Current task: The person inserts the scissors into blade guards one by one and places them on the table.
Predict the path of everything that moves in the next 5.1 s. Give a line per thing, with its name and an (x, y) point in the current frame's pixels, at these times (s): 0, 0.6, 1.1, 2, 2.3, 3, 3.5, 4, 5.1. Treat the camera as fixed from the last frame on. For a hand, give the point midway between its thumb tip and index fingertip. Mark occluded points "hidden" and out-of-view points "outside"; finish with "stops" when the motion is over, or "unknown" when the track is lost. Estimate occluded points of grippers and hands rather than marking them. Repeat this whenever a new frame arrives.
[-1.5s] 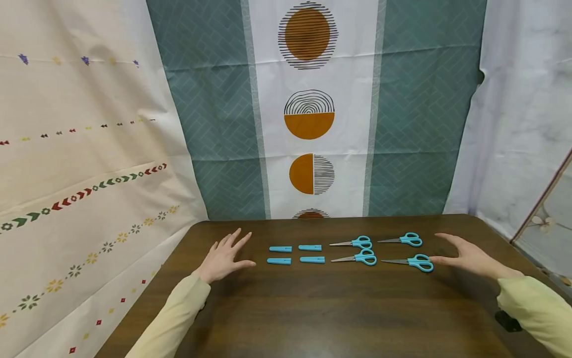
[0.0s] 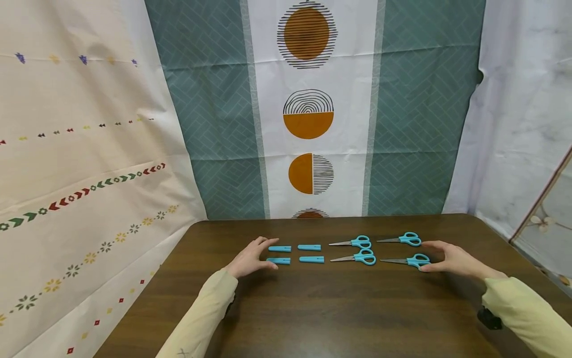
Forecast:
blue-handled scissors: (410, 262) (410, 262) (410, 262) (410, 261) (411, 261) (411, 260) (411, 261) (411, 253) (397, 245)
blue blade guard: (279, 261) (279, 261) (279, 261) (279, 260) (279, 260) (279, 258) (276, 255) (279, 250) (288, 242)
left hand: (275, 254) (278, 259) (278, 261) (279, 262) (278, 264) (277, 260) (278, 258) (281, 252) (290, 245)
right hand: (420, 256) (416, 260) (415, 262) (413, 263) (413, 263) (415, 262) (413, 262) (413, 256) (400, 248)

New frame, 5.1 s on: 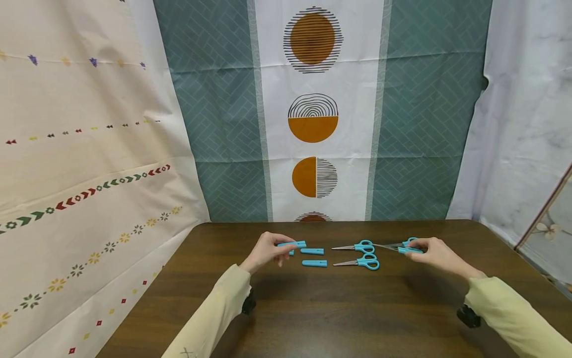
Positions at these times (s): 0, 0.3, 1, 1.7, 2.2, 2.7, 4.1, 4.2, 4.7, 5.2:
blue-handled scissors: (401, 250) (394, 249) (382, 245) (370, 244) (365, 244) (360, 243) (359, 243) (359, 243) (357, 243) (353, 243)
blue blade guard: (292, 245) (295, 244) (303, 243) (308, 243) (311, 242) (312, 242) (313, 242) (313, 242) (316, 243) (320, 243)
left hand: (294, 248) (297, 247) (304, 245) (309, 247) (312, 245) (313, 244) (313, 244) (313, 243) (316, 245) (320, 246)
right hand: (404, 252) (397, 253) (385, 250) (375, 248) (370, 248) (365, 247) (364, 247) (364, 247) (362, 247) (357, 247)

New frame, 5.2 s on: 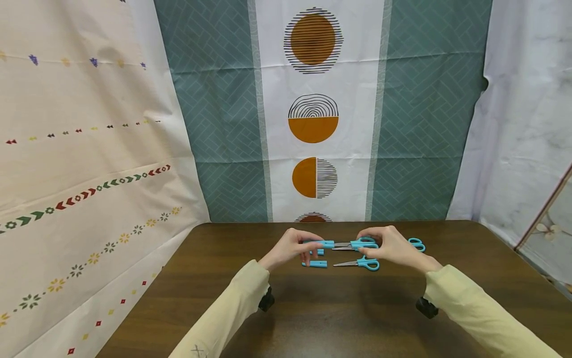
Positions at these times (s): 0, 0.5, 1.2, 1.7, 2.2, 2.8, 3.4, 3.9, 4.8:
blue-handled scissors: (353, 244) (349, 245) (348, 246) (348, 246) (348, 246) (347, 245) (345, 244) (341, 237) (340, 236)
right hand: (357, 247) (353, 248) (350, 249) (351, 250) (351, 250) (349, 250) (347, 248) (339, 236) (341, 238)

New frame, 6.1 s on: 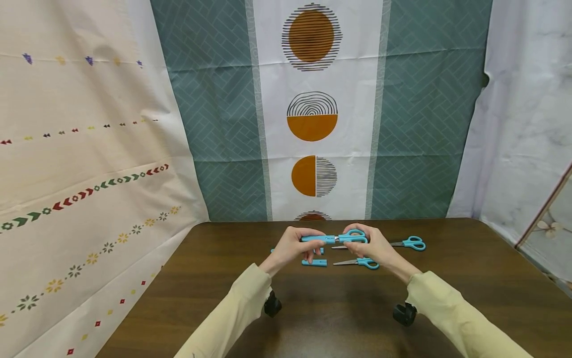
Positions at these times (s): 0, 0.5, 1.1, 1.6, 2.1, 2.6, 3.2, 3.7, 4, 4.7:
blue-handled scissors: (342, 238) (341, 239) (341, 240) (339, 243) (339, 250) (337, 253) (335, 253) (334, 254) (334, 256) (332, 266)
blue blade guard: (318, 239) (320, 239) (321, 241) (320, 243) (319, 249) (318, 252) (316, 253) (316, 254) (315, 256) (313, 265)
left hand: (322, 242) (324, 242) (326, 244) (325, 246) (325, 254) (325, 257) (323, 256) (323, 257) (322, 260) (322, 271)
right hand: (342, 240) (339, 241) (340, 243) (339, 246) (338, 253) (336, 255) (334, 255) (333, 255) (334, 257) (332, 269)

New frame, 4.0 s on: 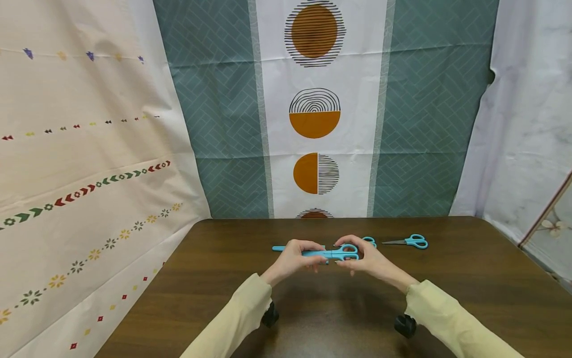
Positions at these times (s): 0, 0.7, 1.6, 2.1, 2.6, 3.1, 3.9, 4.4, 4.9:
blue-handled scissors: (336, 255) (334, 264) (329, 271) (327, 273) (328, 276) (329, 282) (330, 286) stops
blue blade guard: (317, 254) (315, 263) (311, 268) (310, 270) (311, 273) (314, 278) (315, 282) stops
left hand: (324, 258) (323, 269) (317, 275) (315, 276) (316, 280) (318, 284) (319, 287) stops
right hand: (336, 255) (334, 268) (354, 250) (369, 249) (372, 254) (370, 258) stops

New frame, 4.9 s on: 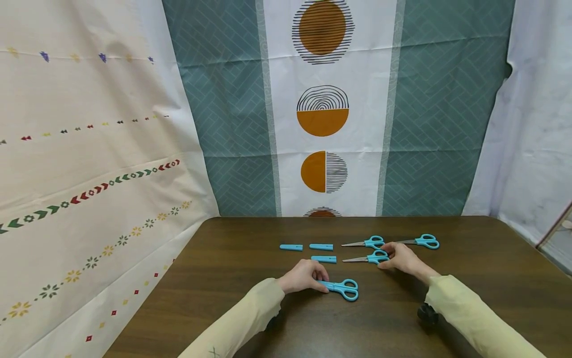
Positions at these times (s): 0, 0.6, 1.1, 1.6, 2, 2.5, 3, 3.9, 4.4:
left hand: (327, 288) (327, 289) (327, 288) (325, 281) (323, 277) (322, 269) (322, 265) (323, 261) (324, 259)

